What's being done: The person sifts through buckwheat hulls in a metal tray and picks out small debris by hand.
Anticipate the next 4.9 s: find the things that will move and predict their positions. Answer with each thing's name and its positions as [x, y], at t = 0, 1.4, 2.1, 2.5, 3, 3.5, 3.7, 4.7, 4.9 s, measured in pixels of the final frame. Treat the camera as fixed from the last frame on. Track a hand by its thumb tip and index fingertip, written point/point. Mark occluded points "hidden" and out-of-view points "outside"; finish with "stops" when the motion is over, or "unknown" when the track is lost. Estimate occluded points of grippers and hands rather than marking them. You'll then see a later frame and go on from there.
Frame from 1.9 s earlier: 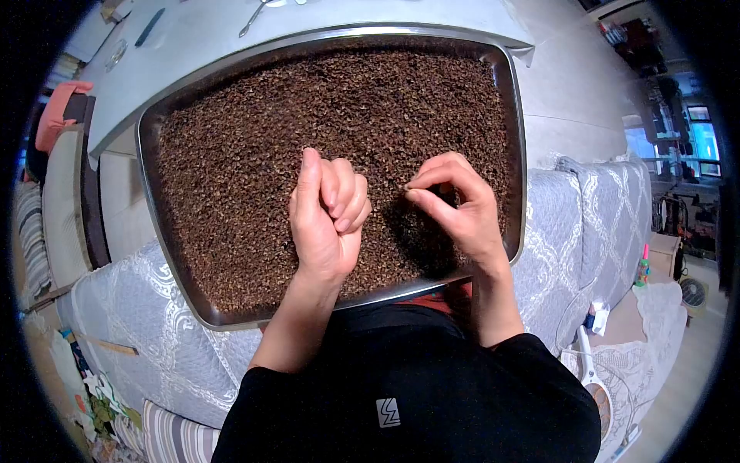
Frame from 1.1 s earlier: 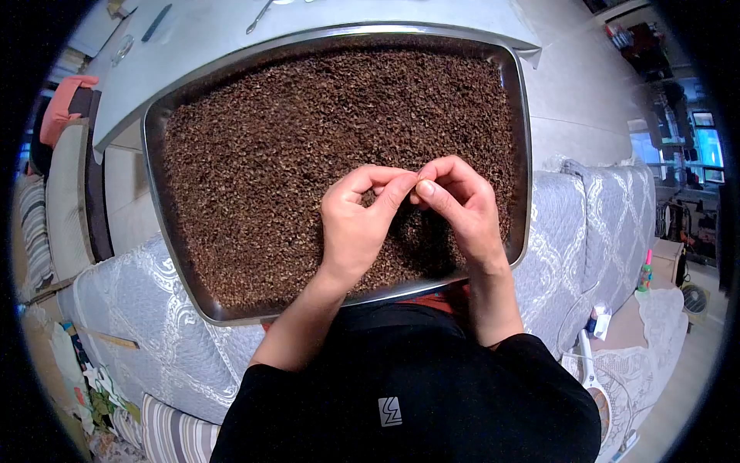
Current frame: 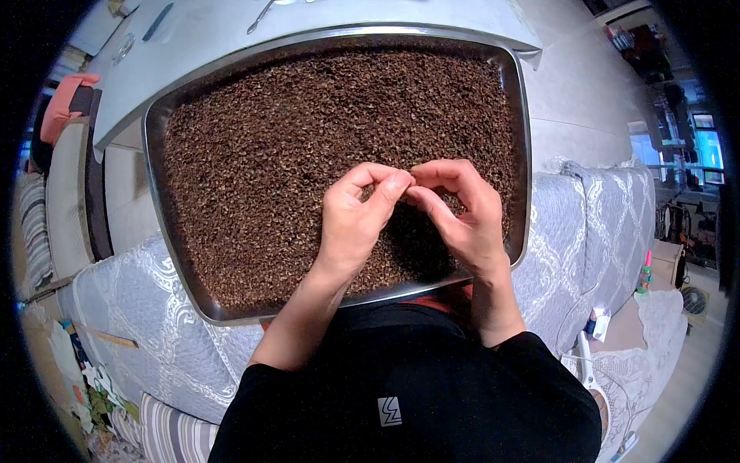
small brown debris bit: hidden hidden hidden [465, 163] [458, 168] [449, 174] [424, 176] [417, 174] [411, 175]
left hand: [399, 176]/[404, 180] [386, 170]/[396, 190] [308, 157]/[329, 172] [318, 147]/[333, 171] [324, 147]/[348, 139] [398, 179]/[408, 172] [416, 186]/[414, 171] [406, 178]/[405, 172] [399, 177]/[399, 177]
right hand: [419, 186]/[421, 170] [425, 190]/[435, 184] [431, 181]/[438, 171] [477, 163]/[470, 154] [491, 162]/[484, 171] [459, 170]/[440, 162] [440, 175]/[427, 163] [425, 175]/[418, 175] [421, 178]/[417, 179]

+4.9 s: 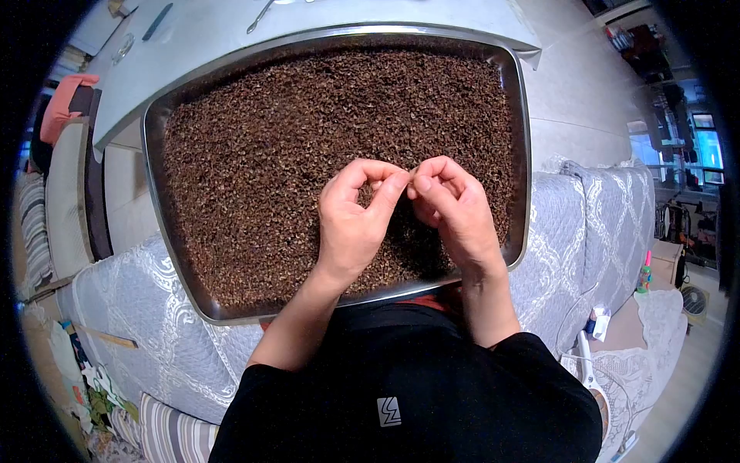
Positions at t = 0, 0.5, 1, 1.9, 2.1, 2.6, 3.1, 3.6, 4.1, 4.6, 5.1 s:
handful of brown hull debris: hidden [352, 202] [331, 195] hidden hidden [356, 206] hidden hidden hidden hidden hidden
left hand: [398, 176]/[398, 176] [348, 151]/[364, 172] [328, 160]/[341, 154] [424, 207]/[424, 208] [405, 212]/[406, 214] [353, 171]/[363, 197] [311, 144]/[326, 201] [294, 148]/[318, 214] [261, 155]/[296, 233] [259, 151]/[290, 231] [267, 139]/[275, 190]
right hand: [420, 177]/[416, 178] [445, 165]/[443, 159] [489, 163]/[491, 158] [434, 207]/[435, 201] [437, 211]/[435, 205] [501, 178]/[506, 172] [491, 162]/[491, 163] [397, 187]/[415, 140] [439, 126]/[449, 90] [420, 142]/[406, 124] [460, 120]/[434, 95]

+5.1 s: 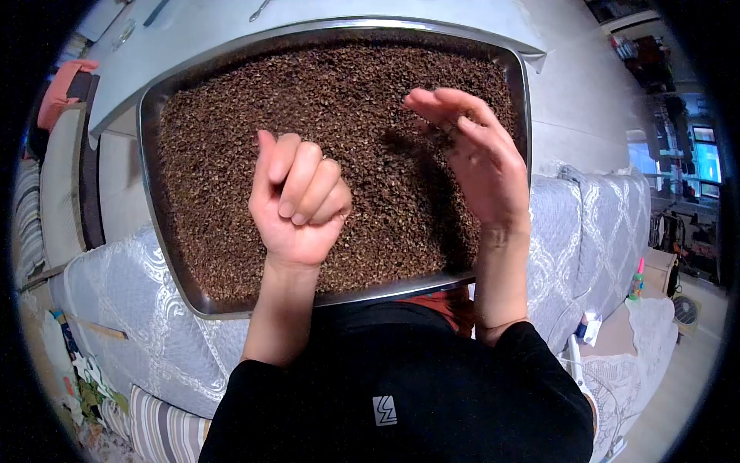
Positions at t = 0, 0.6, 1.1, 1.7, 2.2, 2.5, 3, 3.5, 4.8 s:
left hand: [265, 130]/[271, 184] [257, 132]/[255, 148] [305, 135]/[320, 163] [357, 161]/[363, 181] [360, 168]/[360, 166] [376, 176]/[369, 176] [360, 170]/[354, 175] [338, 160]/[338, 175] [325, 154]/[352, 159]
right hand: [465, 120]/[440, 93] [380, 172]/[362, 158] [431, 138]/[420, 136] [393, 182]/[389, 163] [391, 157]/[393, 158] [394, 154]/[395, 152] [387, 175]/[385, 166] [403, 176]/[409, 158] [404, 169]/[410, 155]

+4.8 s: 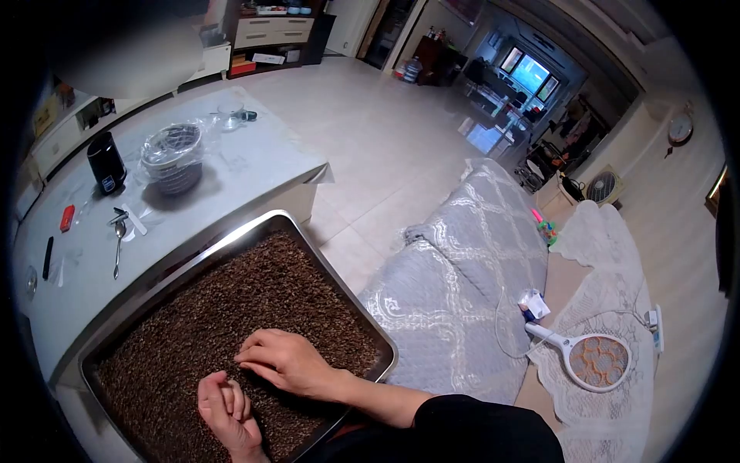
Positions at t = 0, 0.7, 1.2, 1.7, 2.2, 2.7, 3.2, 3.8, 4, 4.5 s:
left hand: [205, 380]/[220, 375] [230, 374]/[232, 367] [234, 375]/[234, 376] [227, 372]/[231, 370] [223, 373]/[226, 371] [234, 373]/[232, 369] [209, 374]/[234, 370] [194, 381]/[197, 367] [194, 382]/[188, 353] [198, 381]/[219, 391]
right hand: [249, 366]/[247, 355] [242, 371]/[242, 366] [247, 374]/[246, 364] [242, 372]/[245, 365] [246, 365]/[248, 358] [243, 370]/[244, 360] [244, 368]/[241, 359] [258, 383]/[245, 364] [247, 369]/[238, 354] [251, 350]/[240, 335]

